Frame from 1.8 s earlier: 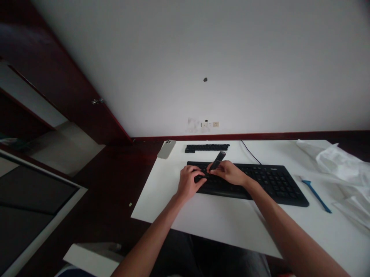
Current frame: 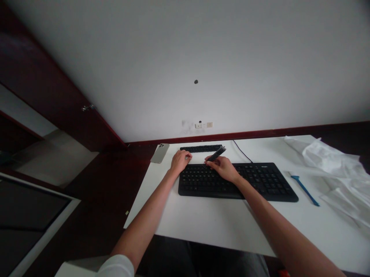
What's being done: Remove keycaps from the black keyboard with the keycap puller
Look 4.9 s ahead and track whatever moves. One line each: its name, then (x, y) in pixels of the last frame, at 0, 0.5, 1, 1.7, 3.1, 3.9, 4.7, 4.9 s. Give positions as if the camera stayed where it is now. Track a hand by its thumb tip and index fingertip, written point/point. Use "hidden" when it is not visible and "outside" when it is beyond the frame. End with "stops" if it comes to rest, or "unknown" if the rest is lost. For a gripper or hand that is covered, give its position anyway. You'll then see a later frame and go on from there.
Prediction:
black keycap puller: (216, 155) (216, 155) (216, 155) (213, 156) (207, 166) (207, 168) (203, 166) (197, 168)
left hand: (190, 158)/(192, 158) (190, 156)/(191, 157) (190, 155)/(190, 153) (209, 191)/(202, 177) (202, 180)/(201, 177) stops
right hand: (207, 162)/(205, 161) (207, 162)/(205, 161) (207, 162)/(205, 161) (205, 166)/(203, 165) (203, 177)/(200, 178) (204, 179)/(200, 179) (200, 176)/(199, 177) (199, 177)/(200, 180)

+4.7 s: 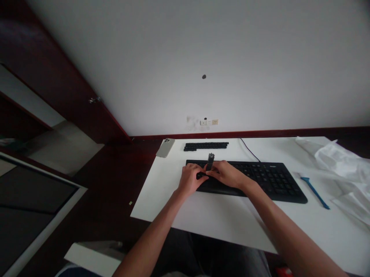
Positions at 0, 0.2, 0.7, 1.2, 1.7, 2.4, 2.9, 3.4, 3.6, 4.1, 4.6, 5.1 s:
black keycap puller: (210, 162) (204, 164) (222, 152) (230, 147) (231, 146) (231, 146) (231, 146) (231, 147) (231, 147) (231, 155) (222, 159) (222, 166)
black keycap: hidden hidden (206, 172) (207, 174) (200, 158) (198, 154) (197, 150) stops
left hand: (208, 178)/(205, 173) (209, 177)/(206, 174) (207, 176)/(208, 172) (208, 177)/(209, 173) (202, 160)/(200, 159) (200, 156)/(200, 155) (199, 151)/(199, 151) (198, 151)/(199, 149) (205, 158)/(204, 154) (221, 191)/(213, 174) (220, 190)/(212, 175) (212, 178)/(212, 174)
right hand: (207, 172)/(205, 173) (205, 173)/(206, 176) (214, 160)/(212, 160) (219, 154)/(217, 155) (219, 153)/(218, 154) (219, 153)/(218, 154) (219, 153)/(218, 155) (219, 153)/(218, 154) (219, 154)/(217, 155) (219, 162)/(217, 162) (214, 169)/(212, 167) (215, 175)/(210, 173)

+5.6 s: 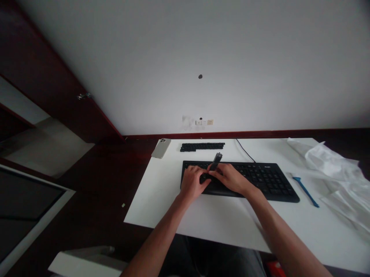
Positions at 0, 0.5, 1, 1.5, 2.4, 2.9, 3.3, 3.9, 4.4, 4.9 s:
black keycap puller: (215, 162) (210, 163) (213, 166) (226, 172) (237, 158) (236, 158) (236, 158) (237, 158) (234, 159) (229, 161)
black keycap: hidden hidden hidden hidden (203, 165) (199, 154) (198, 151) stops
left hand: (210, 180)/(208, 174) (212, 181)/(207, 175) (211, 179)/(208, 175) (210, 178)/(209, 175) (205, 165)/(205, 166) (201, 155)/(201, 155) (198, 151)/(199, 152) (200, 152)/(200, 151) (222, 193)/(215, 176) (223, 193)/(214, 176)
right hand: (210, 171)/(207, 172) (207, 172)/(206, 174) (209, 175)/(204, 174) (215, 177)/(209, 173) (224, 164)/(220, 162) (224, 164)/(220, 162) (224, 165)/(220, 163) (224, 163)/(220, 162) (221, 166)/(219, 163) (218, 170)/(216, 167)

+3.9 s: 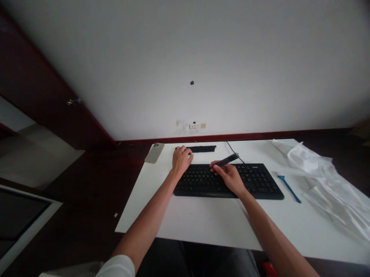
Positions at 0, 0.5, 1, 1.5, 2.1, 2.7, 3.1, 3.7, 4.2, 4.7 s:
black keycap puller: (227, 160) (224, 160) (219, 163) (212, 168) (219, 168) (223, 162) (225, 161) stops
black keycap: hidden hidden hidden hidden hidden (204, 179) (205, 176) (193, 158) (193, 155) (192, 153)
left hand: (193, 156)/(192, 155) (213, 195)/(206, 178) (215, 195)/(206, 178) (208, 197)/(207, 186) (211, 198)/(208, 180) (206, 183)/(207, 176) (206, 178)/(208, 176) (194, 159)/(194, 158) (193, 156)/(194, 155) (193, 154)/(194, 151)
right hand: (214, 166)/(211, 164) (212, 168)/(210, 166) (209, 173)/(207, 169) (206, 176)/(203, 175) (210, 176)/(206, 175) (214, 168)/(211, 167) (214, 167)/(212, 165) stops

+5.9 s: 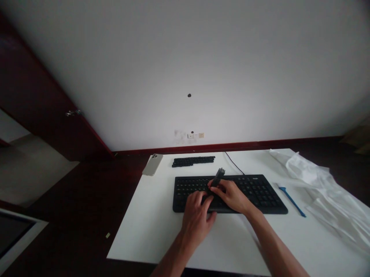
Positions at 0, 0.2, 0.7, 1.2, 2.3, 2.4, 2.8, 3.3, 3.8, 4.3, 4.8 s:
black keycap puller: (218, 178) (215, 180) (226, 178) (230, 170) (229, 171) (229, 170) (229, 170) (228, 170) (229, 170) (230, 170) (231, 174)
black keycap: hidden hidden hidden (209, 191) (201, 184) (201, 183) (194, 169) (194, 169) (194, 164) stops
left hand: (214, 212)/(214, 196) (215, 215)/(214, 195) (218, 214)/(214, 193) (211, 193)/(213, 190) (201, 186)/(205, 183) (201, 185)/(205, 183) (195, 171)/(195, 172) (195, 170)/(196, 171) (196, 167)/(196, 167) (199, 168)/(199, 165) (227, 213)/(216, 192)
right hand: (211, 187)/(208, 186) (211, 189)/(208, 189) (218, 185)/(213, 185) (220, 177)/(217, 175) (219, 177)/(217, 175) (219, 177)/(217, 175) (219, 177)/(218, 176) (219, 177)/(218, 176) (220, 177)/(218, 175) (220, 177)/(218, 175) (221, 181)/(219, 180)

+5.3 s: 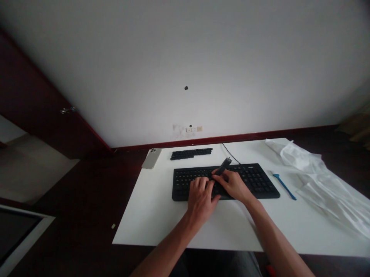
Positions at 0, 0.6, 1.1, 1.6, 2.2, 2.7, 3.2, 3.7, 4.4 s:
black keycap puller: (223, 167) (217, 172) (224, 168) (205, 169) (227, 174) (212, 167) (212, 167) (225, 165) (216, 169)

